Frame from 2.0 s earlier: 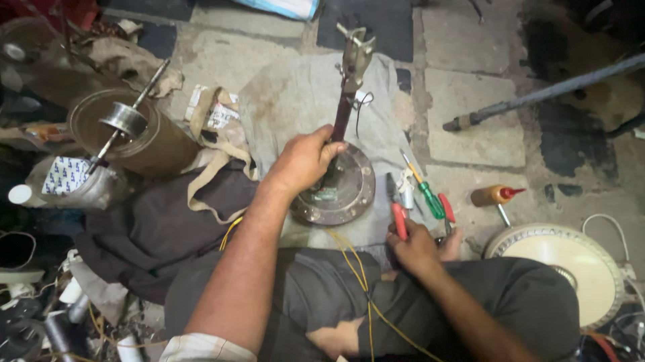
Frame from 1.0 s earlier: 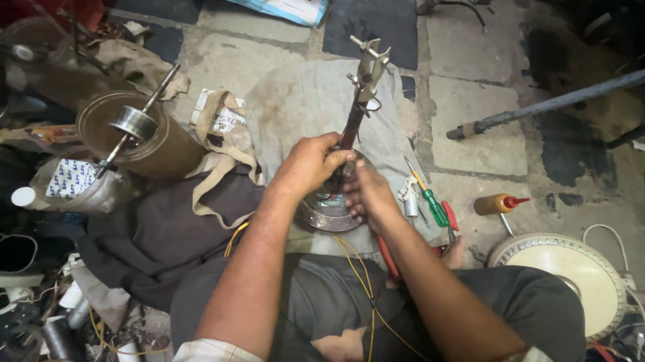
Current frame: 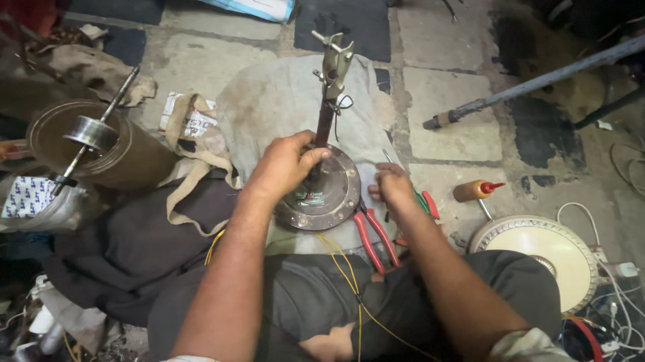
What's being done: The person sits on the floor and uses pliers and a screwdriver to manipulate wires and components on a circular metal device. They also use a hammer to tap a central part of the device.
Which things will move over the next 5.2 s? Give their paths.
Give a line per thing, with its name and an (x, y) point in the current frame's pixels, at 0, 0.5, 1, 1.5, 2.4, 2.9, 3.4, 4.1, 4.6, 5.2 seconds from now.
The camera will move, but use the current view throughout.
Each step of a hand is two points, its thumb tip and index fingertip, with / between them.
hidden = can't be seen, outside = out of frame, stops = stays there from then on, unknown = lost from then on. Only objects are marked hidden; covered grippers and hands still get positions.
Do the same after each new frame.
red-handled pliers: (371, 231) (377, 223) (353, 216) (348, 213) (350, 219) (343, 210) (356, 215) (357, 210) (353, 216) (366, 226)
left hand: (328, 153)/(317, 146) (325, 147)/(314, 134) (325, 149)/(316, 140) (323, 149)/(316, 141) (322, 148)/(311, 138) (321, 150)/(312, 143) (321, 147)/(312, 141) (322, 147)/(315, 139) (318, 145)/(307, 132) (319, 145)/(310, 150)
right hand: (380, 174)/(376, 166) (379, 237)/(377, 223) (383, 237)/(365, 207) (385, 234)/(355, 215) (375, 237)/(359, 210) (383, 235)/(361, 216) (380, 230)/(362, 196) (391, 232)/(358, 217) (370, 235)/(352, 204) (376, 236)/(352, 217)

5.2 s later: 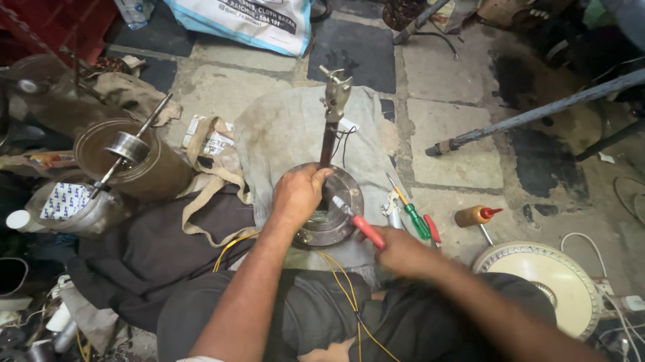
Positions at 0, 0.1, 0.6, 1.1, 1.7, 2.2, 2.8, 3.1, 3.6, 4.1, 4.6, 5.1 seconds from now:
red-handled pliers: (363, 225) (365, 217) (369, 225) (370, 214) (365, 222) (369, 221) (363, 225) (365, 230) (370, 217) (378, 219) (371, 255) (367, 268)
brown fan downrod with shackle: (330, 137) (326, 135) (329, 141) (328, 139) (327, 140) (326, 141) (327, 141) (327, 142) (326, 145) (325, 146) (327, 151) (327, 151)
left hand: (329, 169)/(321, 173) (326, 168)/(319, 174) (328, 172)/(320, 176) (329, 169)/(321, 173) (328, 172)/(319, 178) (328, 173)/(317, 180) (329, 172)/(318, 181) (329, 173)/(319, 179) (328, 174)/(320, 173) (326, 176)/(321, 171) (315, 188)/(316, 183) (315, 193)/(315, 188)
right hand: (381, 256)/(358, 238) (386, 242)/(374, 217) (386, 259)/(358, 240) (396, 237)/(379, 207) (388, 251)/(368, 221) (388, 258)/(363, 239) (385, 260)/(367, 243) (384, 264)/(360, 235) (399, 242)/(375, 214) (395, 250)/(380, 217) (361, 242)/(371, 226) (338, 190)/(337, 190)

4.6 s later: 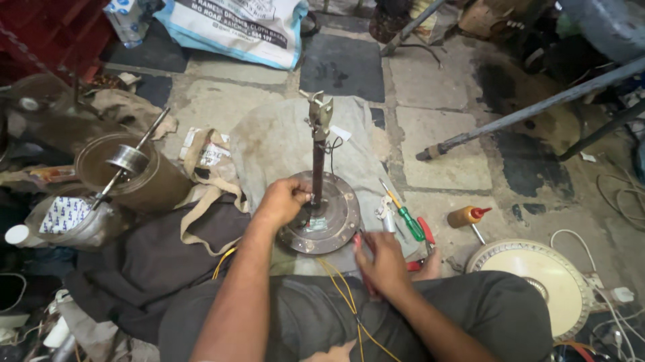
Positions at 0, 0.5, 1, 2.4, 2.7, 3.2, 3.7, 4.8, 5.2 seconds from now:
red-handled pliers: (363, 259) (368, 277) stops
brown fan downrod with shackle: (319, 156) (319, 156) (319, 156) (315, 169) (322, 166) (321, 166) (319, 166) (312, 166) (312, 166)
small metal bolt: (308, 197) (310, 199) (311, 199) hidden hidden hidden hidden (353, 245) (358, 250)
left hand: (308, 196)/(309, 191) (309, 201)/(309, 197) (311, 199)/(310, 197) (310, 191)/(313, 190) (311, 190)/(310, 193) (311, 190)/(311, 194) (310, 190)/(310, 194) (347, 248)/(341, 247) (353, 254)/(349, 250)
right hand: (355, 248)/(364, 232) (331, 198)/(330, 198) (333, 199)/(332, 200) (324, 201)/(325, 205) (329, 201)/(325, 212) (332, 203)/(332, 203) (327, 203)/(328, 197) (366, 236)/(353, 230) (375, 244)/(355, 243)

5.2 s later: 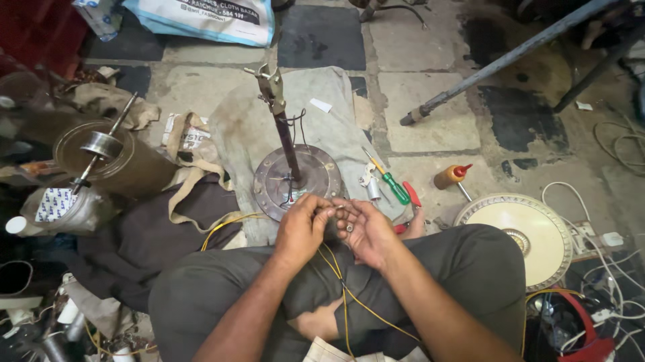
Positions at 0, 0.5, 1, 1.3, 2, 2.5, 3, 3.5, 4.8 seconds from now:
small metal bolt: (337, 207) (339, 205) (330, 195) (336, 201) (339, 202) (338, 205) (340, 205) (338, 205) (329, 188)
small metal nut: (350, 227) (346, 229) hidden hidden hidden hidden (347, 204) (345, 203) (335, 188)
left hand: (329, 209)/(326, 207) (332, 210)/(332, 208) (323, 200)/(327, 198) (328, 204)/(331, 202) (329, 203)/(332, 203) (329, 204)/(332, 204) (332, 207)/(334, 205) (331, 206)/(334, 204) (321, 193)/(322, 193)
right hand: (355, 202)/(336, 203) (348, 203)/(337, 207) (364, 204)/(356, 199) (363, 203)/(354, 196) (350, 208)/(349, 198) (348, 210)/(346, 201) (363, 206)/(352, 184) (356, 213)/(350, 179) (346, 186)/(343, 177)

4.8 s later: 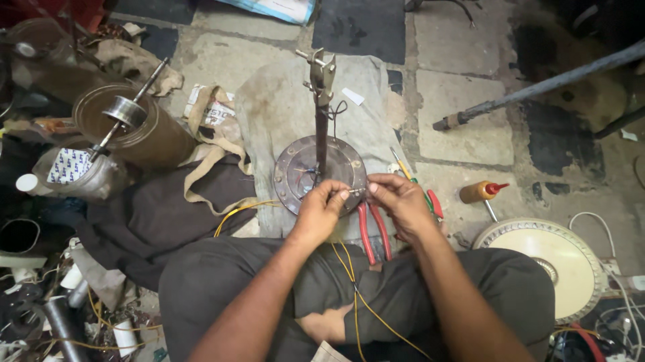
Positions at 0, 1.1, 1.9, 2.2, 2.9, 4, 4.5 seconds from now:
brown fan downrod with shackle: (321, 121) (321, 121) (320, 118) outside (416, 153) (360, 155) (360, 155)
green-handled screwdriver: (411, 178) (411, 178) (411, 178) (411, 178) (411, 178) (426, 159) (362, 119)
small metal bolt: (356, 190) (356, 200) (374, 170) (374, 170) (374, 170) hidden hidden
small metal nut: (362, 190) (363, 201) (379, 169) (379, 169) (379, 169) hidden hidden
left hand: (346, 194)/(347, 193) (351, 201)/(352, 191) (330, 143)/(319, 132) (329, 58)/(329, 64) (306, 175)/(301, 148) (320, 172)/(288, 144) (319, 176)/(291, 134)
right hand: (373, 189)/(371, 179) (369, 193)/(359, 189) (361, 205)/(366, 188) (375, 185)/(372, 173) (399, 172)/(408, 169) (439, 174)/(448, 168) (395, 155)/(410, 137)

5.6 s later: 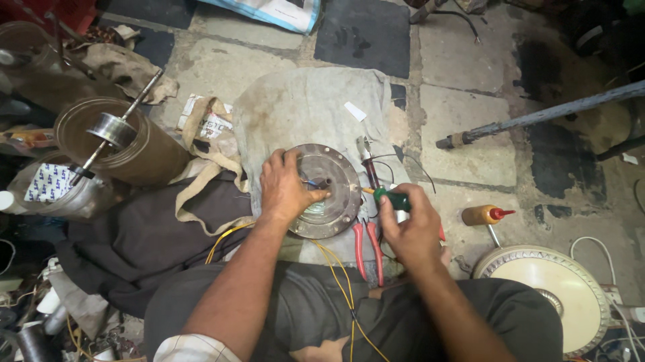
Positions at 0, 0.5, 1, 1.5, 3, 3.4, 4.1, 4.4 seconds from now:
green-handled screwdriver: hidden hidden (502, 20) (414, 93) hidden (399, 114) (428, 101) (444, 79)
left hand: (325, 197)/(298, 152) (324, 191)/(298, 161) (325, 187)/(303, 159) (326, 182)/(301, 154) (326, 187)/(305, 155) (330, 183)/(313, 142) (355, 192)/(355, 191) (352, 194)/(356, 191)
right hand: (384, 198)/(395, 190) (389, 148)/(379, 169) (425, 136)/(409, 161) (436, 161)/(413, 174) (416, 145)/(398, 162) (413, 146)/(402, 140) (407, 146)/(394, 137) (408, 148)/(397, 145)

